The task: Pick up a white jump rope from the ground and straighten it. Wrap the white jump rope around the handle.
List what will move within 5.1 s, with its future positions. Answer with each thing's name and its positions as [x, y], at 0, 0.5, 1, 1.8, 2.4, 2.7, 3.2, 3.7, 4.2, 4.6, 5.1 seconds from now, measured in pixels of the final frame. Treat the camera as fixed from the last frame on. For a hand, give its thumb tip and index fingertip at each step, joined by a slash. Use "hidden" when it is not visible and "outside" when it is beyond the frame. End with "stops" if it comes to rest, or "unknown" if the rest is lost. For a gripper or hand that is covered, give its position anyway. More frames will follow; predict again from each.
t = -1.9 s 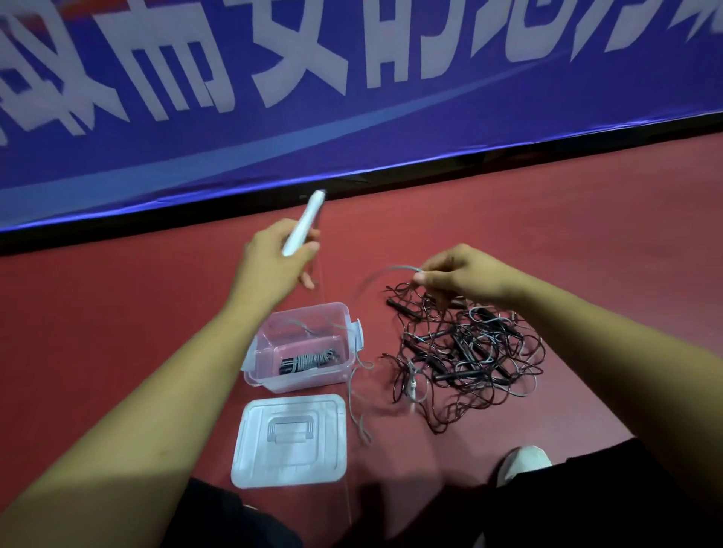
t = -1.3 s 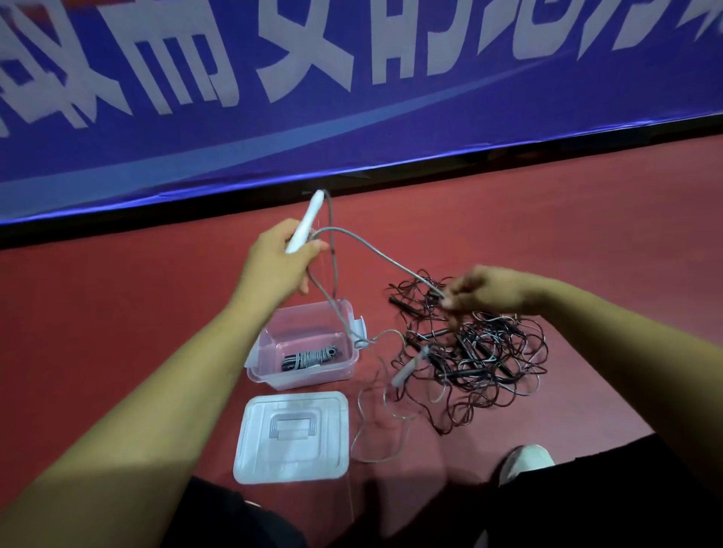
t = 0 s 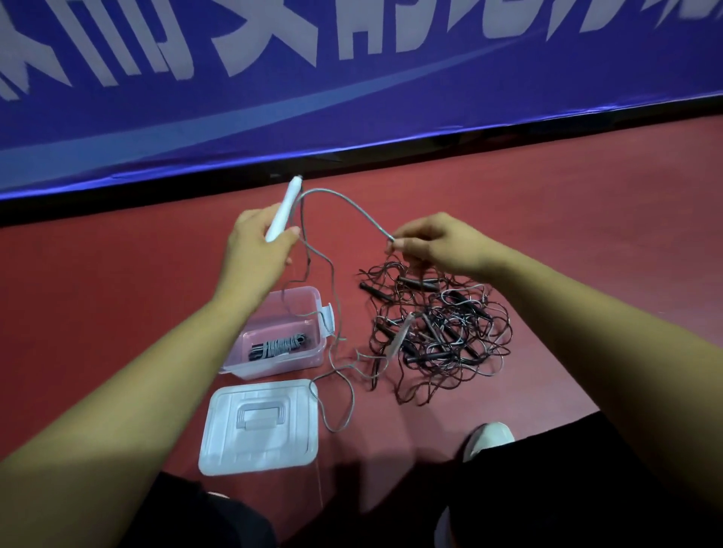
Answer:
white-handled jump rope with gray cord: [281, 215] [301, 212] [332, 227] [276, 226] [300, 224] [305, 234] [356, 299] [365, 285] [376, 277] [345, 232] [263, 210]
left hand: [292, 229]/[291, 210] [318, 224]/[312, 234] [333, 248]/[335, 233] [289, 247]/[284, 239] [319, 239]/[317, 248] [316, 243]/[324, 253] [375, 287]/[385, 295] [376, 289]/[395, 288] [390, 315]/[397, 304] [369, 260]/[356, 265] [294, 213]/[295, 212]
right hand: [397, 243]/[390, 255] [396, 296]/[406, 305] [362, 269]/[362, 284] [385, 268]/[386, 270] [397, 305]/[402, 306] [380, 255]/[396, 260] [387, 244]/[413, 257] [393, 227]/[408, 239] [399, 217]/[416, 228] [396, 197]/[396, 227] [354, 262]/[340, 274]

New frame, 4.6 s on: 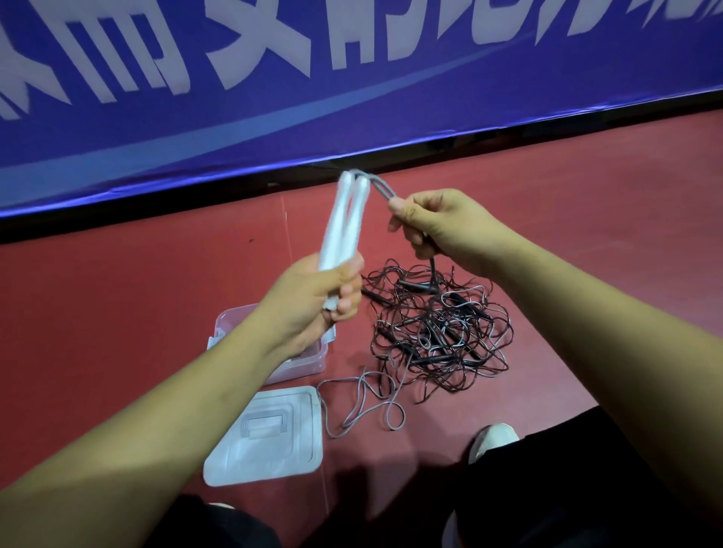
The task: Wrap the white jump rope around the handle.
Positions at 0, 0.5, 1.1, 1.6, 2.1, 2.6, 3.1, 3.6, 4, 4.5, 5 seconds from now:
white-handled jump rope with gray cord: [341, 237] [260, 219] [276, 229] [215, 188] [288, 230] [319, 251] [341, 331] [300, 234] [264, 235] [337, 311] [342, 319]
left hand: [366, 264]/[353, 269] [291, 221]/[292, 220] [283, 213]/[314, 217] [256, 214]/[244, 212] [303, 264]/[302, 260] [334, 269]/[330, 285] [347, 349]/[319, 353] [315, 253]/[318, 219] [281, 242]/[266, 237] [356, 329]/[323, 323] [338, 337]/[336, 330]
right hand: [390, 202]/[392, 231] [351, 267]/[337, 279] [316, 301]/[313, 323] [316, 322]/[318, 330] [385, 226]/[384, 244] [401, 226]/[412, 228] [394, 237]/[393, 231] [376, 265]/[381, 272] [372, 269]/[373, 279] [367, 259]/[378, 268] [376, 237]/[382, 242]

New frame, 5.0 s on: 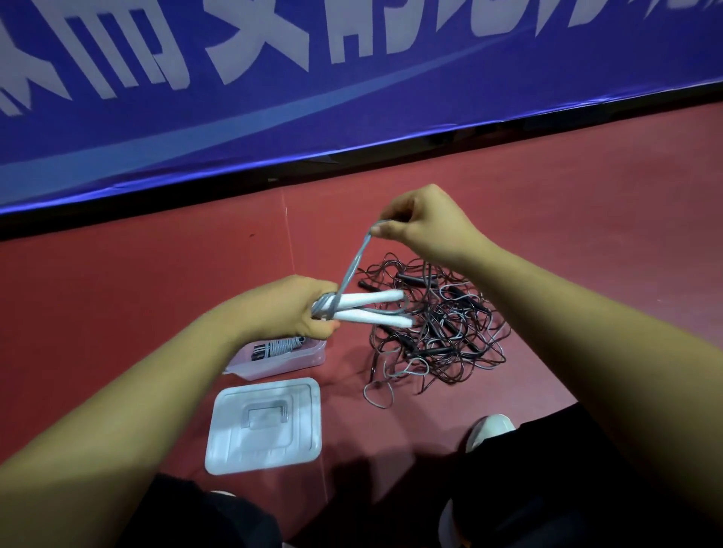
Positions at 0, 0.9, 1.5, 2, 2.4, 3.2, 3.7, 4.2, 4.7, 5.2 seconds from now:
white-handled jump rope with gray cord: [337, 307] [297, 224] [282, 255] [343, 311] [333, 281] [323, 254] [278, 222] [316, 275] [341, 307] [297, 224]
left hand: [333, 326]/[330, 318] [312, 239]/[310, 225] [284, 278]/[276, 265] [342, 330]/[335, 319] [344, 311]/[344, 295] [333, 280]/[349, 222] [296, 241]/[280, 226] [320, 299]/[312, 278] [348, 328]/[340, 318] [298, 217]/[305, 209]
right hand: [369, 227]/[375, 232] [364, 251]/[372, 271] [342, 257]/[351, 284] [358, 235]/[359, 216] [380, 234]/[381, 239] [363, 260]/[374, 278] [361, 267]/[357, 268] [360, 261]/[356, 267] [364, 263]/[376, 253] [362, 253]/[352, 252]

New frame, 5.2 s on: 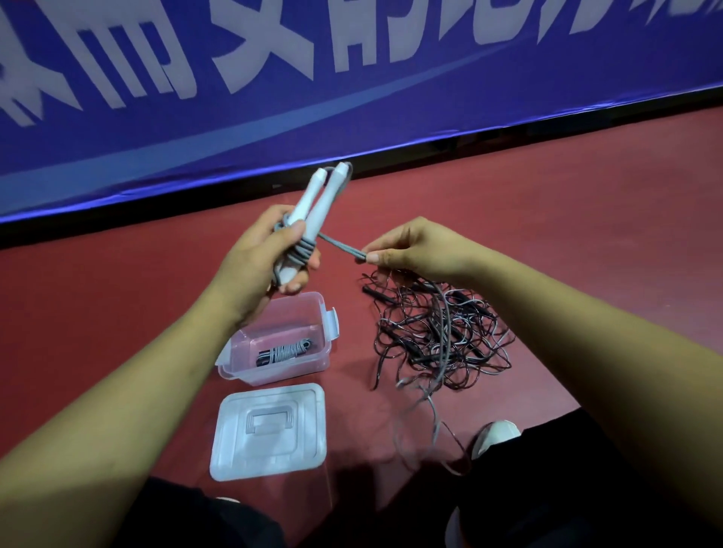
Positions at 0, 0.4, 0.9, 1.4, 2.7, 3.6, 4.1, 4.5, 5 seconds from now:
white-handled jump rope with gray cord: [304, 232] [266, 216] [302, 264] [351, 320] [284, 239] [331, 297] [337, 306] [325, 266] [283, 237]
left hand: [306, 225]/[312, 217] [288, 229]/[266, 213] [300, 281]/[302, 266] [364, 337]/[350, 326] [304, 249]/[280, 234] [353, 308]/[318, 305] [348, 318]/[346, 307] [336, 264]/[347, 249] [306, 238]/[288, 232]
right hand: [368, 260]/[358, 258] [373, 256]/[377, 266] [359, 251]/[358, 259] [371, 245]/[378, 230] [367, 257]/[371, 278] [359, 273]/[374, 281] [365, 251]/[372, 238] [364, 264]/[364, 271] [361, 251]/[366, 271]

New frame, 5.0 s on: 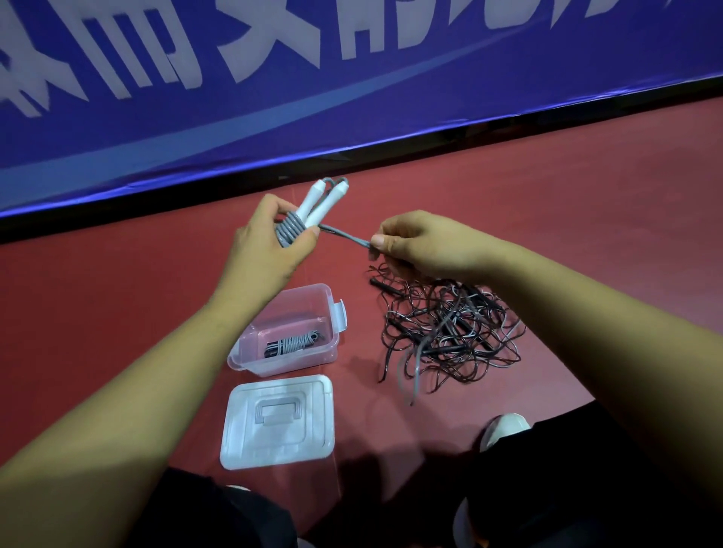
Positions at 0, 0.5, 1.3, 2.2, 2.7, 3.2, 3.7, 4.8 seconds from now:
white-handled jump rope with gray cord: [294, 226] [317, 266] [331, 274] [230, 197] [227, 222] [345, 318] [322, 250] [343, 294]
left hand: [316, 228]/[298, 221] [329, 275]/[309, 257] [354, 287]/[340, 274] [249, 198]/[234, 179] [242, 231]/[230, 212] [367, 329]/[351, 314] [354, 260]/[355, 209] [370, 301]/[351, 289]
right hand: [373, 240]/[378, 261] [355, 272]/[368, 279] [369, 239]/[375, 239] [354, 264]/[361, 276] [362, 273]/[359, 288] [367, 220]/[370, 222] [390, 219]/[392, 220] [362, 253]/[366, 256]

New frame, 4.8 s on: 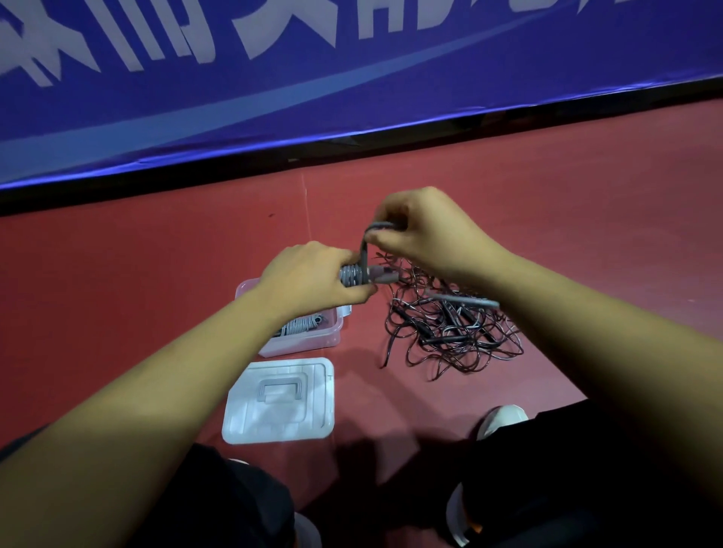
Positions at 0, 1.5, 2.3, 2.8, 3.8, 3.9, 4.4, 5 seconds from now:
white-handled jump rope with gray cord: [351, 275] [320, 254] [354, 257] [335, 241] [352, 256] [347, 259] [347, 250] [340, 253]
left hand: [377, 283]/[359, 271] [330, 263]/[330, 245] [378, 262]/[375, 277] [359, 218]/[364, 198] [388, 237]/[379, 240] [372, 217]/[362, 214] [358, 197]/[362, 203] [348, 196]/[359, 203]
right hand: [372, 234]/[376, 237] [358, 266]/[375, 278] [392, 232]/[399, 247] [390, 233]/[396, 250] [375, 221]/[388, 226] [370, 214]/[389, 224] [390, 199]/[385, 203] [370, 202]/[366, 191]

